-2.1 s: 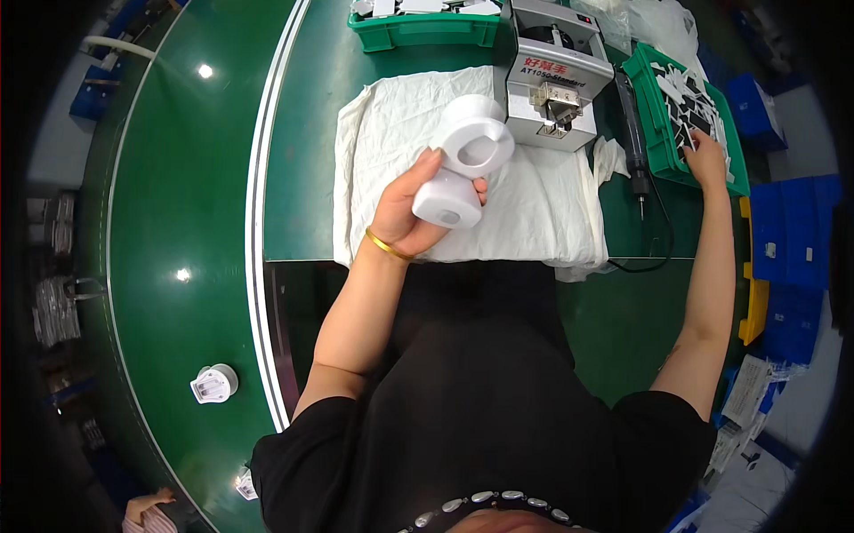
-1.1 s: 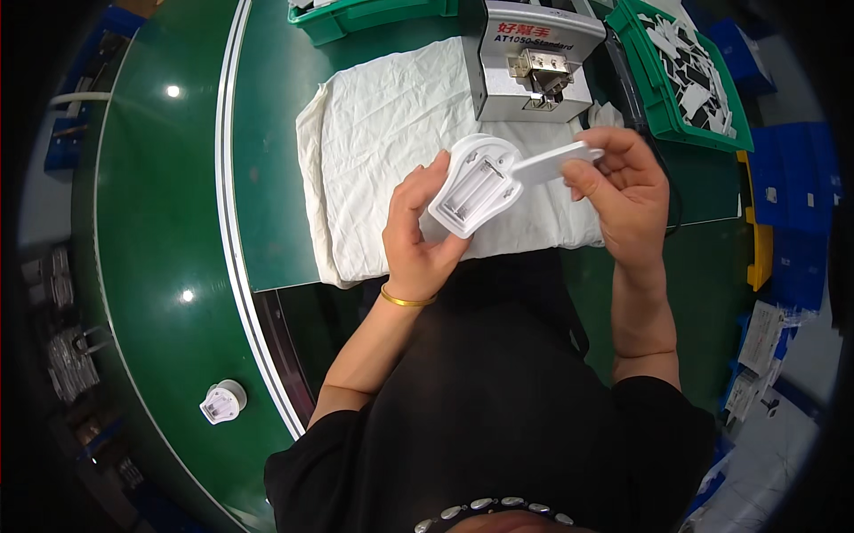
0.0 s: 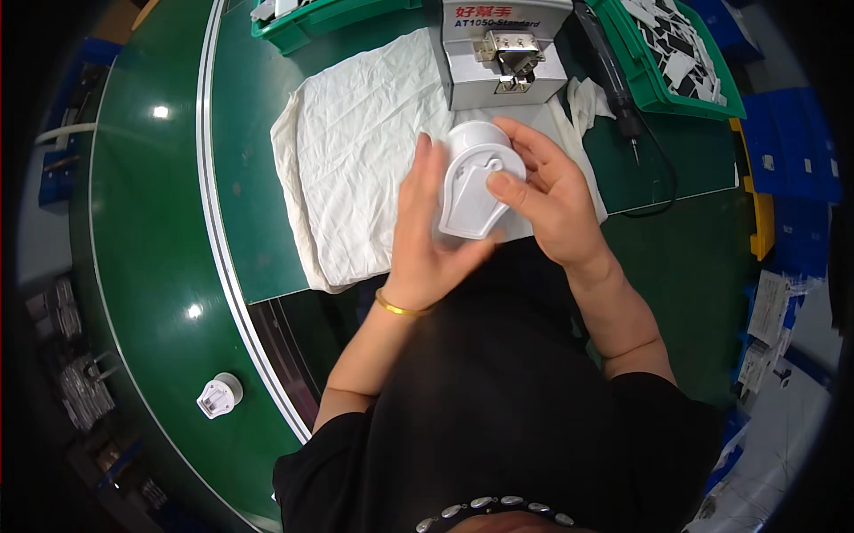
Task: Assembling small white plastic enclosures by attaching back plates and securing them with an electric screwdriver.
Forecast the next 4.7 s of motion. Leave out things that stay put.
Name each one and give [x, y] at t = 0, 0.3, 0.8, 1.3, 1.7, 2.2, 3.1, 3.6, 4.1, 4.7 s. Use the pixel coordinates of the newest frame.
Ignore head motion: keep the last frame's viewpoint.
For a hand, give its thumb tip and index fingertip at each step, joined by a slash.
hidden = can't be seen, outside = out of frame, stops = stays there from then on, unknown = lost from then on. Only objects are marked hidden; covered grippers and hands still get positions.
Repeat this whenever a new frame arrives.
white plastic enclosure: [478, 180] [480, 201] [472, 197] [495, 203] [490, 216] [503, 224] [380, 188] [376, 187] [518, 209] [522, 214]
white back plate: [475, 197] [485, 226] [477, 205] [499, 204] [491, 221] [507, 230] [367, 173] [371, 183] [521, 216] [526, 220]
black electric screwdriver: [611, 77] [611, 77] [611, 77] [610, 62] [609, 55] [618, 70] outside outside outside outside
grey screw feeder machine: [504, 40] [504, 40] [504, 40] [489, 46] [485, 39] [485, 39] [485, 39] [497, 31] [499, 52] [499, 52]
left hand: [482, 220]/[439, 150] [483, 222]/[448, 144] [497, 237]/[438, 136] [497, 246]/[466, 163] [482, 265]/[462, 179] [493, 270]/[510, 207] [395, 224]/[371, 162] [393, 240]/[378, 170] [519, 254]/[538, 201] [515, 259]/[535, 208]
right hand: [498, 174]/[494, 121] [501, 214]/[486, 141] [480, 181]/[471, 127] [589, 30]/outside [622, 84]/[630, 68] [607, 71]/[618, 76] [487, 28]/outside [547, 6]/outside outside outside

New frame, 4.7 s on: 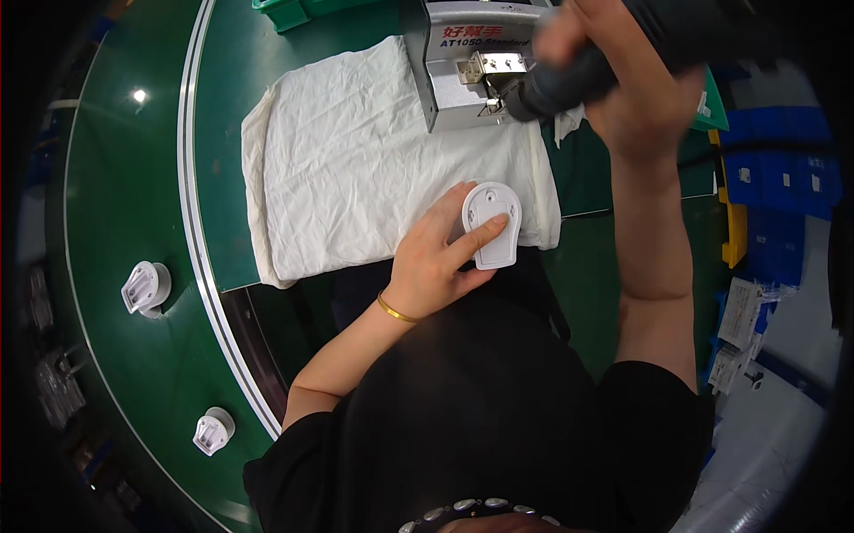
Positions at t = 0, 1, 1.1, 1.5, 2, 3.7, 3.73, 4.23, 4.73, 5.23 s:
white plastic enclosure: [491, 224] [495, 222] [496, 221] [493, 222] [487, 220] [474, 227] [473, 229] [464, 224] [472, 229] [369, 179]
white back plate: [495, 231] [498, 231] [500, 231] [497, 232] [490, 226] [478, 234] [480, 233] [471, 228] [474, 235] hidden
black electric screwdriver: [634, 51] [629, 204] [631, 193] [644, 177] [650, 106] [618, 124] stops
small white wiping rag: [568, 123] [568, 123] [568, 123] [568, 123] [568, 123] [470, 226] [487, 208] [479, 214] [557, 147] [559, 163]
left hand: [482, 265]/[504, 221] [485, 267]/[506, 219] [485, 266]/[506, 219] [485, 263]/[507, 220] [482, 256]/[506, 210] [485, 255]/[443, 175] [486, 256]/[442, 176] [472, 251]/[432, 168] [470, 263]/[504, 217] [349, 209]/[318, 161]
right hand: [639, 16]/outside [559, 205]/[601, 93] [562, 200]/[605, 92] [566, 182]/[593, 84] [644, 75]/[641, 71] [497, 236]/[481, 231] [503, 213]/[486, 205] [482, 216]/[474, 207] [550, 143]/[568, 110] [399, 201]/[389, 96]

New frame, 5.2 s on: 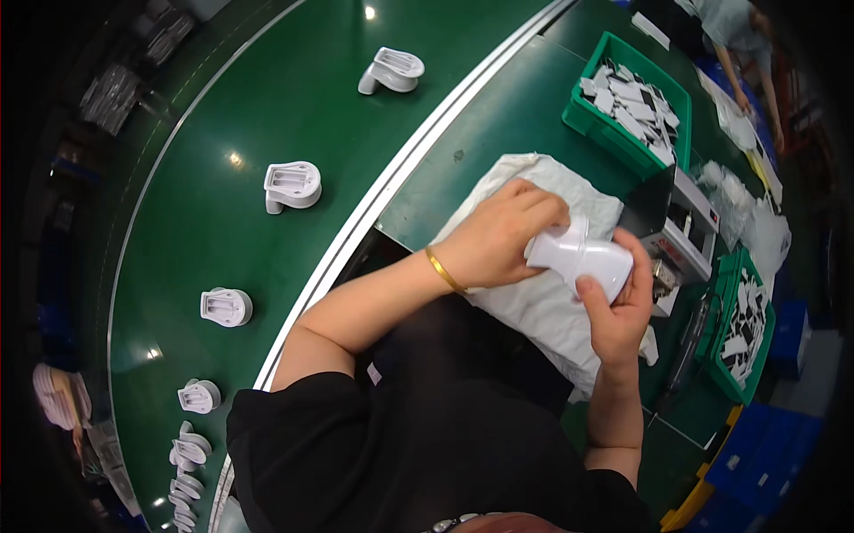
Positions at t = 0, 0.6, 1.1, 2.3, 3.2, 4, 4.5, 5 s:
white plastic enclosure: [582, 259] [452, 17] [547, 35] stops
white plastic enclosure: [394, 69] [394, 69] [390, 45] [582, 314] [581, 278] [595, 312] [601, 329] [582, 356]
white back plate: hidden hidden hidden [617, 319] [620, 309] [595, 319] [587, 349] [579, 362]
left hand: [533, 262]/[563, 221] [457, 50]/[424, 44] [393, 53]/[373, 27] [578, 353]/[605, 265] [559, 312]/[569, 269] [582, 340]/[612, 272] [584, 348]/[608, 279] [557, 390]/[607, 351]
right hand: [579, 285]/[616, 229] [633, 318]/[641, 301] [744, 338]/[744, 340] [610, 329]/[612, 308] [631, 315]/[648, 288] [600, 317]/[632, 284] [597, 343]/[625, 292] [669, 347]/[686, 338]

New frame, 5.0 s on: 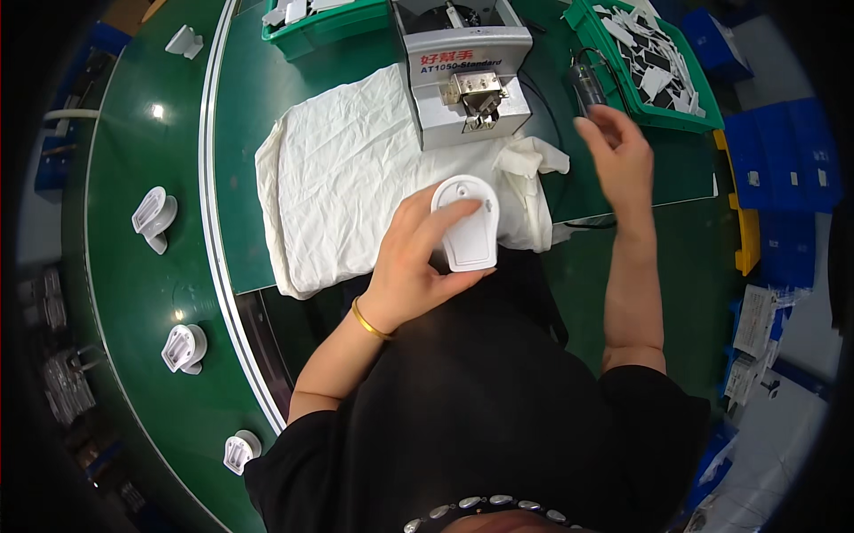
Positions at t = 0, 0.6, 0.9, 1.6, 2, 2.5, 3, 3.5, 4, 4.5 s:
white plastic enclosure: [184, 43] [184, 43] [184, 43] [184, 43] [184, 43] [184, 43] [184, 43] [184, 43] [184, 43] [163, 2]
white plastic enclosure: [466, 223] [480, 234] [478, 236] [476, 240] [474, 239] [473, 241] [328, 212] [227, 9] outside outside
white back plate: [467, 231] [484, 240] [482, 242] [484, 247] [482, 245] [482, 246] hidden hidden hidden hidden
black electric screwdriver: [592, 104] [641, 53] [562, 22] [609, 223] [582, 234] [576, 205] [582, 82] [594, 116] stops
left hand: [477, 266]/[478, 201] [483, 268]/[495, 227] [482, 268]/[493, 229] [480, 271]/[492, 232] [480, 268]/[488, 231] [481, 271]/[490, 233] [284, 207]/[323, 164] [183, 38]/outside [173, 3]/[150, 23] [192, 14]/[194, 5]
right hand: [573, 134]/[586, 111] [624, 28]/outside [501, 19]/outside [536, 212]/[576, 99] [493, 223]/[527, 148] [492, 211]/[511, 145] [562, 63]/[569, 65] [257, 51]/outside outside outside

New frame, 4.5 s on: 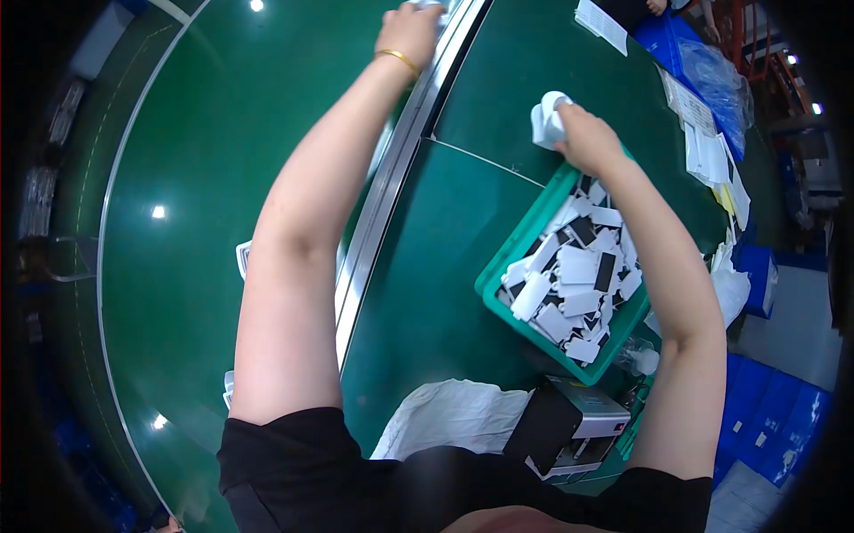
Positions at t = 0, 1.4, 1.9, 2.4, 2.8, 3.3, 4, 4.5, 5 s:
white plastic enclosure: [430, 8] [543, 152] [543, 152] [543, 152] [543, 152] [543, 152] [543, 152] [543, 152] hidden
white plastic enclosure: [550, 120] [581, 139] [581, 139] [581, 139] [581, 139] [581, 139] [581, 139] [581, 139] hidden
white plastic enclosure: hidden [344, 340] [435, 294] [522, 249] stops
white plastic enclosure: [244, 260] [297, 342] [442, 323] [543, 343] stops
white plastic enclosure: [228, 389] [228, 389] [228, 389] [258, 324] [456, 366] [486, 311] [455, 259] stops
white plastic enclosure: [262, 512] [262, 512] [262, 512] [262, 512] [262, 512] [262, 512] [307, 491] [501, 396] [501, 396]
white plastic enclosure: [249, 515] [249, 515] [249, 515] [249, 515] [249, 515] [249, 515] [249, 515] [249, 515] [245, 456]
left hand: [413, 26]/[424, 14] [287, 362]/[274, 336] [489, 359]/[478, 332] [265, 412]/[249, 381] [470, 441]/[452, 396] [500, 405]/[481, 381] [310, 451]/[284, 433] [475, 370]/[449, 315] [247, 462]/[230, 436]
right hand: [562, 146]/[561, 116] [378, 373]/[346, 327] [528, 338]/[474, 304] [510, 485]/[502, 489] [469, 476]/[476, 463] [469, 454]/[470, 447] [468, 438]/[468, 432] [481, 443]/[484, 438] [480, 450]/[483, 446]

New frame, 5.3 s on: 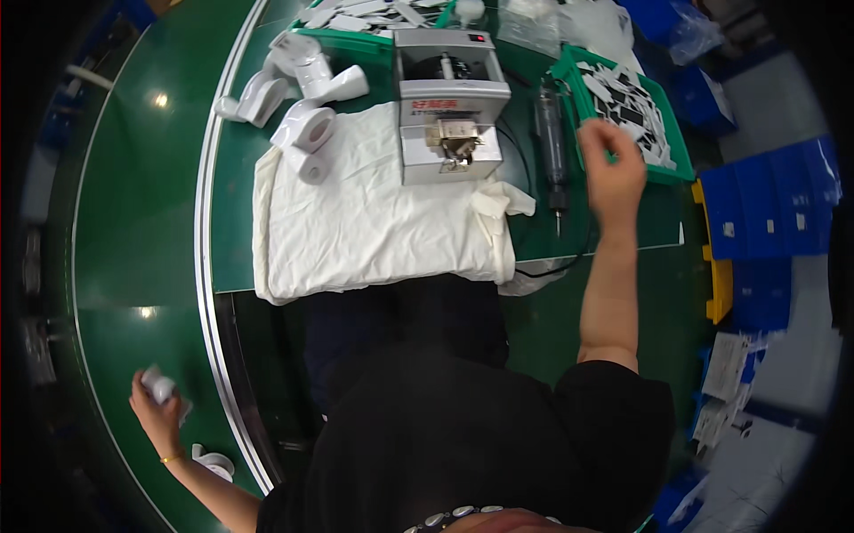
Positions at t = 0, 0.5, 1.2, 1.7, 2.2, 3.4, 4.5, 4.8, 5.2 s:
white plastic enclosure: [161, 390] [380, 268] [363, 277] [381, 269] [385, 262] [414, 268] [429, 258] [439, 253] [444, 257]
white back plate: hidden [633, 130] [645, 135] [422, 293] [434, 242] [425, 272] [435, 262] [444, 259] [449, 265]
black electric screwdriver: [551, 144] [551, 144] [551, 144] [551, 144] [551, 144] [551, 144] [561, 134] [564, 144] [605, 85]
left hand: [163, 393]/[142, 369] [404, 249]/[367, 174] [351, 226]/[378, 194] [384, 249]/[381, 209] [368, 262]/[356, 213] [436, 311]/[418, 216] [452, 297]/[416, 214] [452, 293]/[444, 238] [452, 291]/[454, 247]
right hand: [586, 131]/[588, 122] [627, 129]/[643, 120] [665, 134]/[669, 125] [440, 269]/[426, 257] [447, 228]/[432, 220] [438, 251]/[428, 226] [533, 164]/[552, 145] [545, 151]/[555, 144] [557, 75]/[590, 27]

